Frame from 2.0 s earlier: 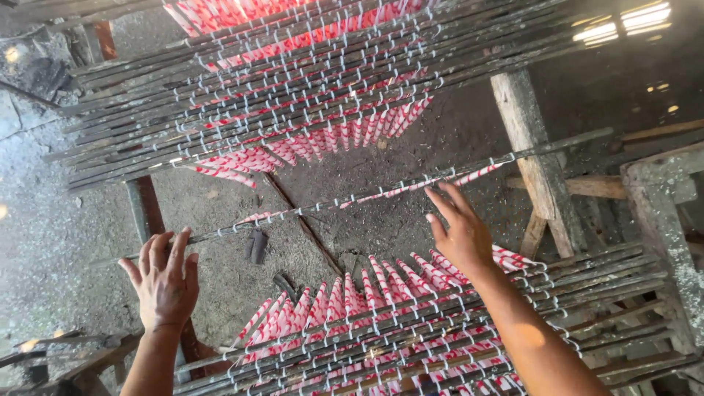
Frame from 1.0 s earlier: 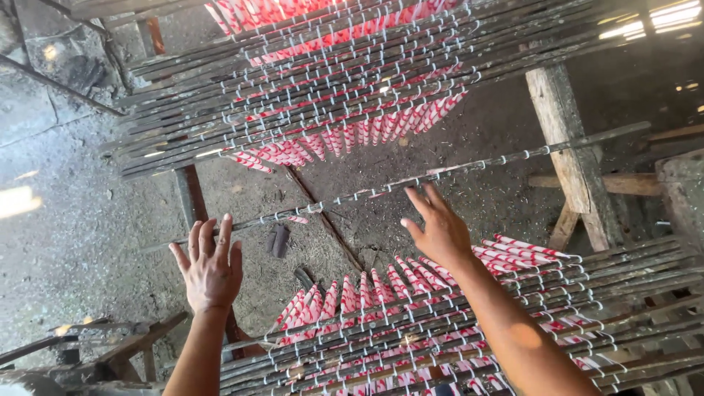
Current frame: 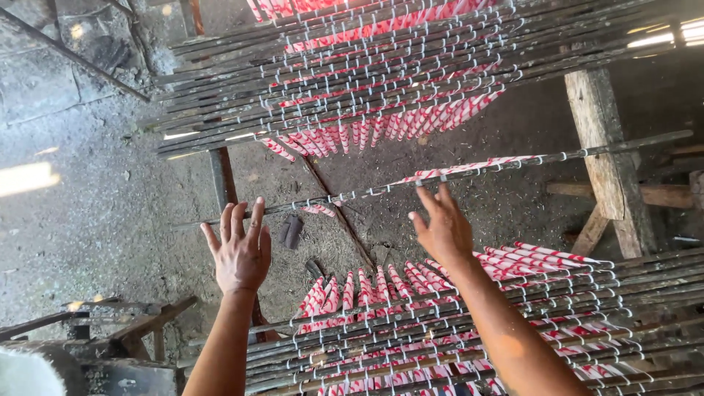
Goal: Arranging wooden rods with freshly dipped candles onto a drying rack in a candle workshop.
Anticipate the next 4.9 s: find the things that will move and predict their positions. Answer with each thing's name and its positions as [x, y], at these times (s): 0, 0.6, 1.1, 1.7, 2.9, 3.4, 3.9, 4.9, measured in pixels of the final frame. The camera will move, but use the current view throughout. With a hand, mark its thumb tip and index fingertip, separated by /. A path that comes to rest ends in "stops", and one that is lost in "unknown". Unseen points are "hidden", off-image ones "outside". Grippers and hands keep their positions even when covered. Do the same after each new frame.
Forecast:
wooden rod with red-and-white candles: [424, 180] [417, 183] [417, 184] [399, 184] [383, 189] [383, 190] [381, 189] [395, 185]
left hand: [265, 229]/[261, 198] [263, 228]/[260, 197] [261, 229]/[259, 196] [271, 239]/[290, 209] [268, 242]/[291, 209] [272, 238]/[286, 207] [269, 237]/[266, 203] [268, 239]/[267, 204]
right hand: [417, 215]/[418, 184] [371, 236]/[366, 205] [386, 229]/[391, 193] [310, 245]/[310, 212] [294, 238]/[287, 211] [305, 239]/[300, 212] [269, 247]/[261, 214] [327, 225]/[333, 204]

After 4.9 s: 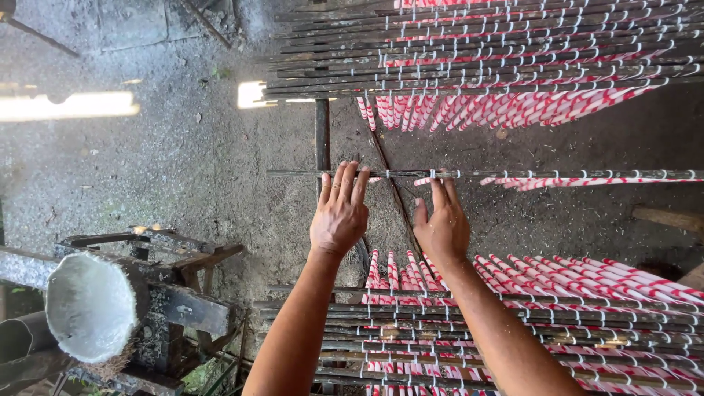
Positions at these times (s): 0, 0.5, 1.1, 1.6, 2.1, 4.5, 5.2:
wooden rod with red-and-white candles: [513, 174] [511, 174] [515, 173] [513, 198] [506, 259] hidden hidden
wooden rod with red-and-white candles: [515, 89] [515, 89] [515, 89] [515, 89] [510, 89] hidden [576, 262]
left hand: [357, 205]/[365, 168] [357, 205]/[365, 169] [358, 204]/[366, 169] [367, 200]/[363, 176] [356, 125]/[358, 98] unknown
right hand: [422, 203]/[431, 182] [400, 216]/[411, 181] [441, 211]/[450, 187] [511, 209]/[502, 194] [511, 272]/[503, 249] unknown

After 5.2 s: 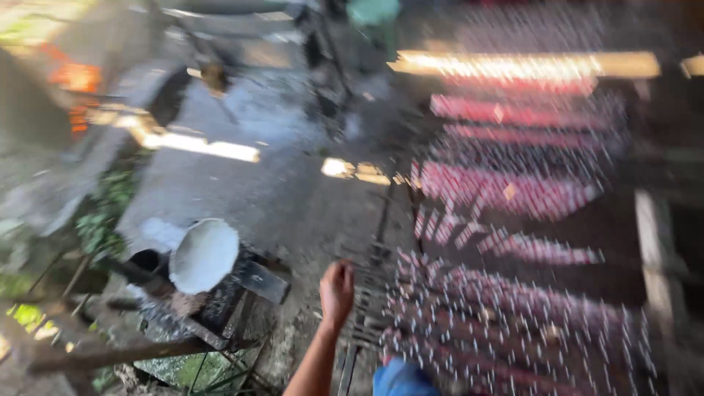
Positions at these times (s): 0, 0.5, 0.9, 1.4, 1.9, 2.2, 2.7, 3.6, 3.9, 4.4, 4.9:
wooden rod with red-and-white candles: [506, 240] [526, 235] [534, 237] [532, 232] [536, 229] [530, 229] [534, 226] [530, 223] [525, 224] [523, 224] [518, 222]
left hand: [350, 266]/[352, 267] [399, 224]/[402, 207] [398, 215]/[402, 206] [406, 207]/[408, 201] [404, 208]/[406, 200] [404, 208]/[406, 200] [406, 208]/[408, 200] stops

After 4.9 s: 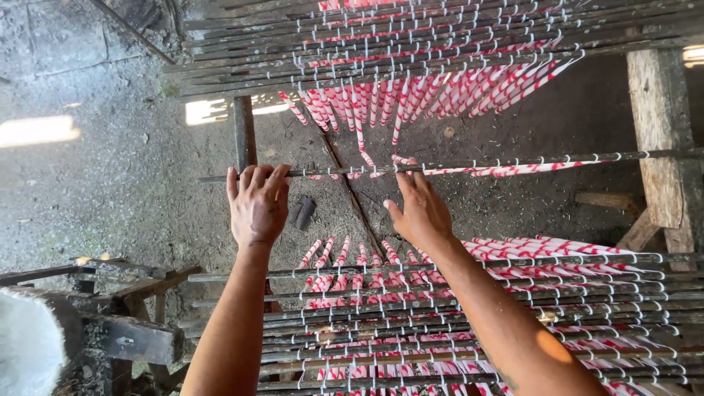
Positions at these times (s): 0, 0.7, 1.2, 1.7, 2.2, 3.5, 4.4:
wooden rod with red-and-white candles: [468, 165] [466, 163] [463, 164] [460, 163] [457, 163] stops
right hand: [393, 204]/[400, 172] [413, 204]/[421, 171] [358, 216]/[357, 182] [365, 207]/[370, 173] [357, 209]/[355, 172] [382, 173]/[375, 159] [380, 174]/[377, 161]

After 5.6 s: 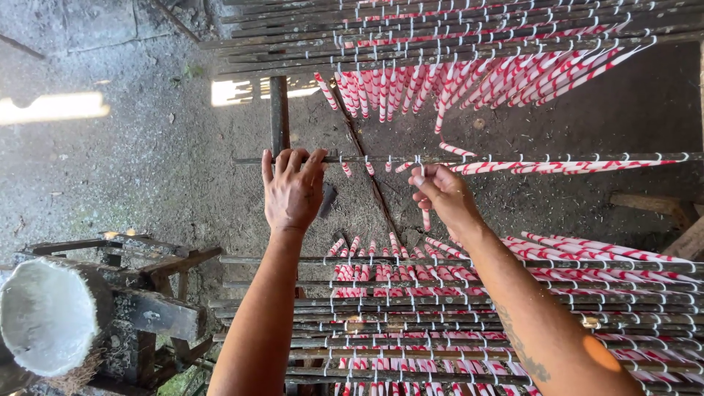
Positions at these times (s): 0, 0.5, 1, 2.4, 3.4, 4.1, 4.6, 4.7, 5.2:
wooden rod with red-and-white candles: [500, 157] [500, 158] [496, 159] [501, 191] [476, 231] stops
red-and-white striped candle: [456, 151] [456, 151] [456, 151] [467, 174] [472, 198] [465, 209] [464, 202] stops
left hand: [323, 166]/[322, 154] [323, 166]/[322, 154] [324, 167]/[323, 153] [342, 188]/[335, 194] [419, 163]/[416, 144] [441, 141]/[439, 138] [439, 145]/[438, 141] stops
right hand: [418, 178]/[417, 171] [444, 173]/[432, 172] [412, 196]/[405, 178] [528, 208]/[524, 183] [476, 176]/[476, 166] [444, 181]/[442, 169] [449, 173]/[450, 161] [450, 171]/[450, 158] [444, 169]/[447, 166]

